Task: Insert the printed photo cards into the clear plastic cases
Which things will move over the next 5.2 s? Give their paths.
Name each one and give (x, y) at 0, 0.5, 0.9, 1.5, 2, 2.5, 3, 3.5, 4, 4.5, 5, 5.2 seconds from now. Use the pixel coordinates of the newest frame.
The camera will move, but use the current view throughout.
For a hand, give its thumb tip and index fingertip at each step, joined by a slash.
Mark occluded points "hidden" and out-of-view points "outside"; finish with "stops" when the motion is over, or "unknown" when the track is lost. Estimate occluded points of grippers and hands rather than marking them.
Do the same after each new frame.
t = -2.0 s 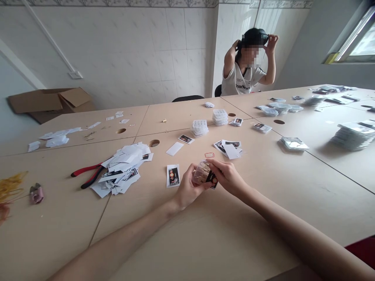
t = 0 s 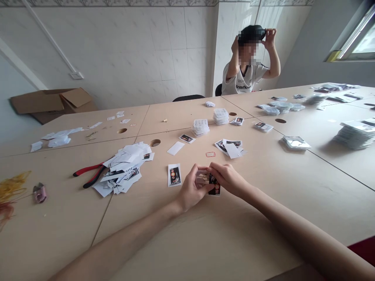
clear plastic case: (203, 180) (202, 182) (208, 182) (211, 175) (211, 178) (208, 178) (209, 179) (204, 173) (208, 177) (291, 136) (257, 146) (241, 151)
printed photo card: (214, 185) (214, 183) (209, 174) (210, 167) (211, 169) (207, 169) (209, 169) (203, 164) (206, 173) (290, 133) (256, 144) (240, 149)
small stack of cases with photos: (296, 144) (296, 144) (296, 144) (296, 144) (296, 144) (296, 144) (296, 144) (296, 144) (296, 144) (296, 144) (288, 142) (295, 134)
left hand: (217, 185)/(210, 172) (213, 180)/(205, 178) (208, 174)/(199, 178) (208, 173)/(206, 176) (207, 172)/(208, 177) (200, 167)/(200, 174) (205, 171)/(203, 177) (198, 166)/(199, 169) (198, 168)/(205, 172) (197, 169)/(207, 175) stops
right hand: (210, 171)/(214, 179) (211, 171)/(212, 178) (210, 169)/(210, 170) (213, 164)/(209, 162) (210, 168)/(209, 165) (213, 165)/(207, 168) (208, 171)/(211, 172) (208, 172)/(209, 151) (206, 181)/(210, 149) (285, 135)/(296, 124) (281, 142)/(288, 137) (289, 134)/(296, 129)

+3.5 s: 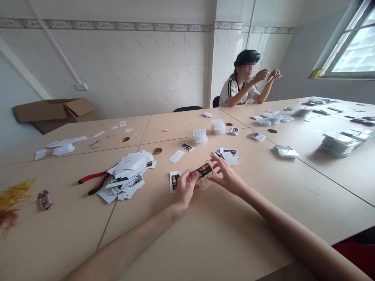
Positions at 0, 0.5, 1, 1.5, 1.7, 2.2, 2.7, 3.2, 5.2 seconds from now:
clear plastic case: (204, 179) (208, 182) (281, 145) (251, 154) (237, 158) (192, 172) (198, 177) (197, 178) hidden
printed photo card: (203, 170) (206, 178) (280, 143) (250, 152) (236, 157) (192, 171) (198, 181) (197, 181) hidden
small stack of cases with photos: (286, 151) (286, 151) (286, 151) (278, 151) (283, 144) (190, 175) (196, 179) (197, 178) hidden
left hand: (199, 172)/(200, 175) (199, 174)/(205, 178) (198, 175)/(207, 180) (199, 176)/(207, 183) (200, 177)/(207, 181) (197, 176)/(194, 170) (204, 183)/(197, 170) (204, 181)/(199, 170) (203, 183)/(205, 180)
right hand: (208, 178)/(208, 159) (206, 186)/(210, 157) (276, 145)/(285, 135) (273, 151)/(280, 146) (279, 143)/(285, 139) (196, 188)/(196, 163) (199, 190)/(204, 162) (195, 196)/(199, 163) (279, 140)/(279, 126)

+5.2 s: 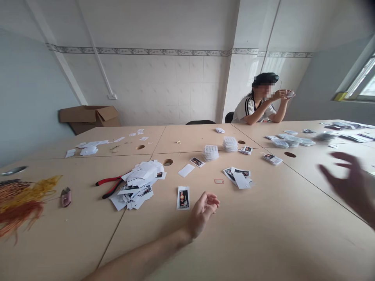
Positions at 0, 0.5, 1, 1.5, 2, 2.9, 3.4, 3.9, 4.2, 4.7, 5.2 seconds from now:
clear plastic case: (211, 149) (211, 149) (211, 150) (221, 147) (225, 180) (222, 191) (220, 190) (216, 193) (217, 194) (221, 199) (225, 205)
left hand: (215, 204)/(217, 200) (209, 198)/(214, 201) (208, 196)/(216, 202) (210, 196)/(217, 201) (206, 188)/(218, 196) (214, 195)/(213, 190) (212, 194)/(215, 189) (208, 197)/(204, 184) (206, 202)/(204, 183) (214, 209)/(214, 190) (219, 214)/(222, 202)
right hand: (301, 169)/(302, 153) (211, 153)/(210, 145) (213, 155)/(210, 152) (220, 141)/(221, 140) (223, 183)/(220, 183) (219, 201)/(221, 176) (220, 199)/(223, 173) (217, 208)/(216, 179) (218, 206)/(213, 188) (218, 204)/(214, 187) (239, 186)/(239, 173)

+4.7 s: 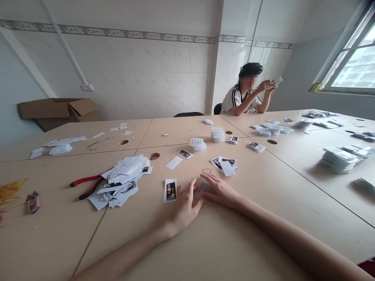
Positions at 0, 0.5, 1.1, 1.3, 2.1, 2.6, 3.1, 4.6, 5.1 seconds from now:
clear plastic case: (203, 190) (207, 195) (208, 195) (210, 194) (212, 193) (210, 194) (209, 194) (208, 195) (205, 199)
white-backed card: (227, 168) (228, 168) (229, 166) (230, 165) (230, 162) (234, 160) (229, 160) hidden hidden
left hand: (200, 199)/(200, 181) (204, 204)/(207, 192) (203, 203)/(206, 190) (204, 202)/(207, 190) (206, 200)/(206, 186) (205, 202)/(205, 187) (206, 203)/(205, 189) stops
right hand: (204, 195)/(199, 178) (224, 176)/(224, 163) (228, 168)/(229, 161) (230, 167)/(229, 164) (228, 167)/(229, 159) (232, 162)/(233, 155) (230, 166)/(229, 157) (238, 161)/(243, 144) (231, 164)/(240, 150)

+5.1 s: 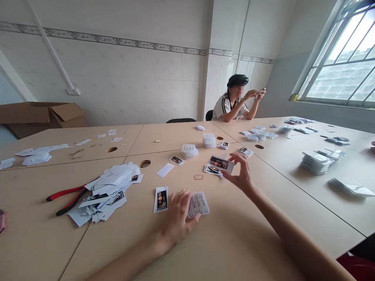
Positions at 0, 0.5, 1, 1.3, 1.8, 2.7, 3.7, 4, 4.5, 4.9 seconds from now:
printed photo card: (220, 163) (195, 194) (187, 192) (187, 193) (189, 193) (188, 196) (189, 192) (190, 191) (190, 194) (190, 197)
white backing paper: hidden hidden hidden (195, 196) (194, 197) (197, 192) (202, 183) (204, 181) (206, 182) (208, 183)
left hand: (197, 214)/(197, 196) (186, 197)/(181, 186) (182, 195)/(181, 195) (192, 202)/(191, 199) (188, 200)/(191, 201) (186, 200)/(188, 201) (182, 199)/(184, 202) (182, 199)/(184, 203) (181, 200)/(183, 204) (182, 202)/(183, 206)
right hand: (222, 171)/(230, 156) (203, 203)/(203, 184) (199, 197)/(195, 198) (197, 202)/(195, 205) (197, 202)/(197, 205) (202, 190)/(201, 194) (210, 181)/(209, 184) (213, 179)/(212, 180) (214, 177)/(212, 178) (214, 177)/(212, 177)

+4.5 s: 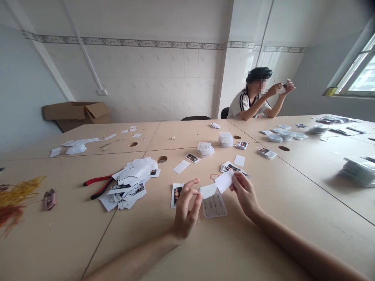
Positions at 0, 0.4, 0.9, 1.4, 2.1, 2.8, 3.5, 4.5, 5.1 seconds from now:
printed photo card: (208, 191) (209, 194) (203, 207) (211, 234) (206, 202) (214, 196) (217, 200) (218, 199) (226, 194)
white backing paper: (224, 181) (226, 183) (222, 171) (146, 172) hidden hidden hidden hidden hidden
left hand: (200, 197)/(201, 201) (200, 198)/(202, 203) (200, 202)/(209, 201) (209, 220)/(214, 224) (201, 192)/(204, 197) (209, 196)/(210, 204) (210, 198)/(208, 213) (213, 200)/(217, 205) (214, 213)/(207, 183)
right hand: (233, 176)/(231, 177) (234, 177)/(231, 176) (229, 179)/(230, 180) (156, 171)/(159, 169) (213, 209)/(213, 199) (216, 198)/(215, 197) (219, 199)/(219, 201) (219, 195)/(221, 198) (223, 191)/(229, 193)

